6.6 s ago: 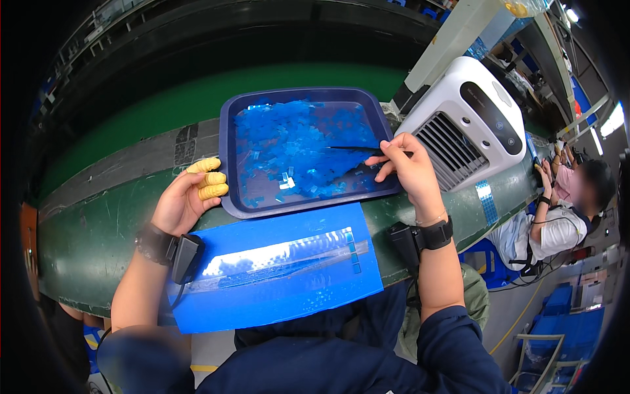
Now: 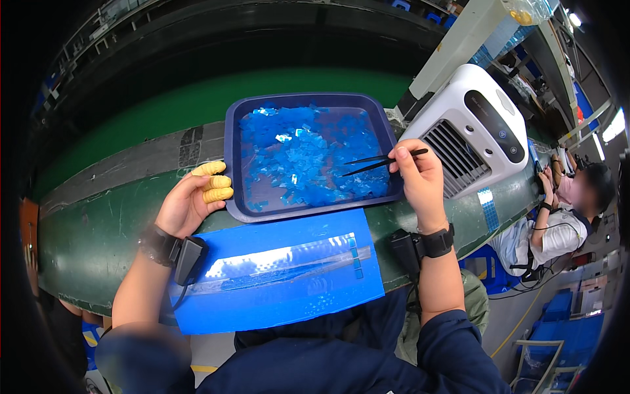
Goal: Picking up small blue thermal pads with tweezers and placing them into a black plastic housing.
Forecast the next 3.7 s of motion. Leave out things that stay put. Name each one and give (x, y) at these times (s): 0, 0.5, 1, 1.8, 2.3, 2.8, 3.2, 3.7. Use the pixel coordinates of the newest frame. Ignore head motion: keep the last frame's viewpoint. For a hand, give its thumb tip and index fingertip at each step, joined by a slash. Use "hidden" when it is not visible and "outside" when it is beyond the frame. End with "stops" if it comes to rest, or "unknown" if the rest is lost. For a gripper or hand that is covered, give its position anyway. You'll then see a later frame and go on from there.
black tweezers: (386, 161) (366, 170) (345, 183) (358, 152) (333, 152) (333, 146) (350, 136) (364, 123)
clump of blue film scraps: (303, 156) (303, 156) (303, 156) (303, 156) (299, 156) (300, 155) (311, 139) (322, 120)
right hand: (399, 150)/(393, 152) (375, 170)/(375, 167) (369, 191)/(371, 185) (380, 151)/(389, 162) (356, 151)/(362, 165) (353, 147)/(358, 157) (368, 140)/(370, 150) (389, 131)/(391, 140)

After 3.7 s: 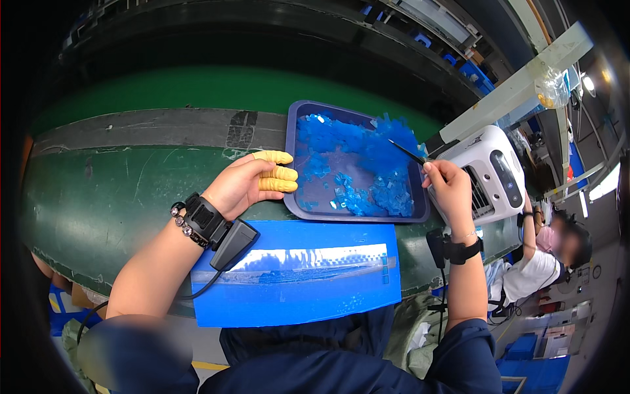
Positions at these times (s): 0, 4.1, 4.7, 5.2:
black tweezers: (409, 154) (374, 137) (401, 126) (412, 135)
clump of blue film scraps: (384, 144) (348, 135) (376, 124) (379, 131)
right hand: (429, 166)/(427, 173) (395, 149)/(391, 154) (421, 141)/(418, 145) (423, 144)/(423, 140)

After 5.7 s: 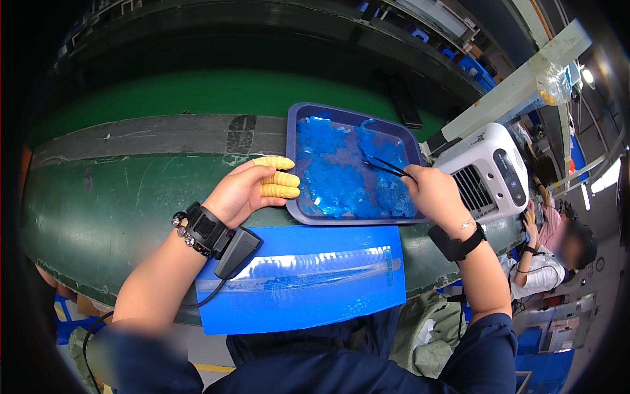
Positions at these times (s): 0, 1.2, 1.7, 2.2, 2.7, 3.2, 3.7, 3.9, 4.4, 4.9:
black tweezers: (390, 167) (367, 152) (354, 147) (353, 144) (342, 137) (347, 127) (371, 119) (372, 121) (382, 167) (388, 195)
clump of blue film scraps: (374, 150) (374, 150) (374, 150) (374, 150) (321, 135) (327, 124) (348, 119) (345, 121) (338, 149) (338, 149)
right hand: (409, 179)/(413, 175) (388, 156)/(390, 161) (370, 148)/(370, 154) (368, 147)/(368, 152) (354, 140)/(356, 143) (363, 134)/(362, 134) (390, 128)/(392, 125) (385, 130)/(389, 125) (398, 173)/(400, 163) (401, 202)/(399, 192)

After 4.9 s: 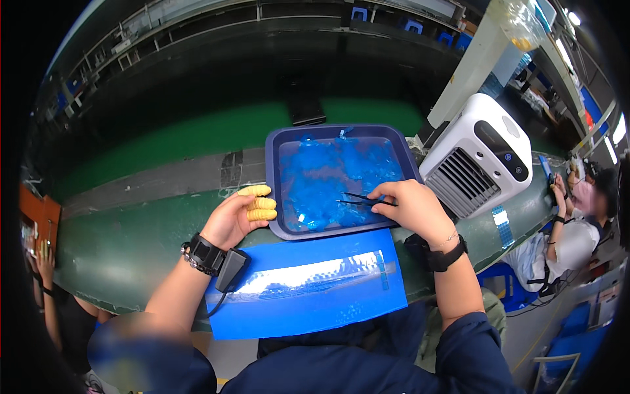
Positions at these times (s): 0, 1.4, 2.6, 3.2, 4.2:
black tweezers: (368, 200) (391, 177) (418, 289) (419, 248) (415, 249)
black plastic housing: (305, 102) (238, 96) (334, 272) (345, 269) (349, 271)
left hand: (250, 195)/(267, 190) (236, 85)/(236, 79) (320, 264)/(324, 241) (342, 268)/(338, 253) (352, 269)/(342, 249)
right hand: (382, 204)/(379, 194) (407, 170)/(398, 173) (415, 298)/(416, 288) (423, 242)/(429, 238) (427, 238)/(426, 237)

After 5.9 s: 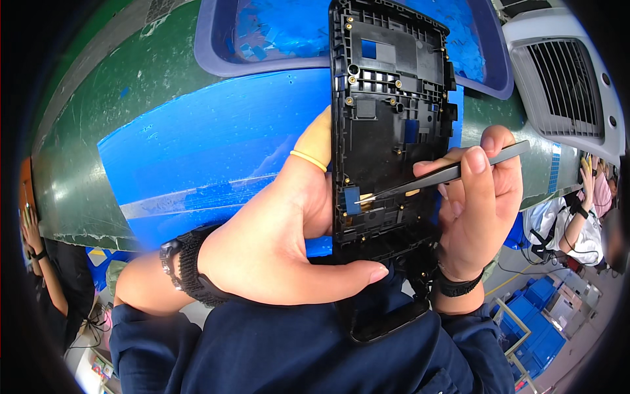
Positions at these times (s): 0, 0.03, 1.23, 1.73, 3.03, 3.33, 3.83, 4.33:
black tweezers: (445, 173) (445, 173) (449, 173) (516, 159) hidden (497, 2) (501, 12) (511, 15)
black plastic housing: (390, 167) (389, 168) (386, 170) (357, 233) (329, 348) (66, 156) hidden hidden
small blue thermal pad: (351, 200) (351, 200) (341, 191) hidden hidden hidden hidden hidden
left hand: (370, 265)/(370, 89) (370, 265)/(369, 89) (359, 209)/(363, 99) (358, 196)/(383, 98) outside/(404, 163) unknown
right hand: (479, 139)/(480, 140) (480, 140)/(479, 140) (477, 150)/(489, 137) (587, 152)/(575, 109) unknown

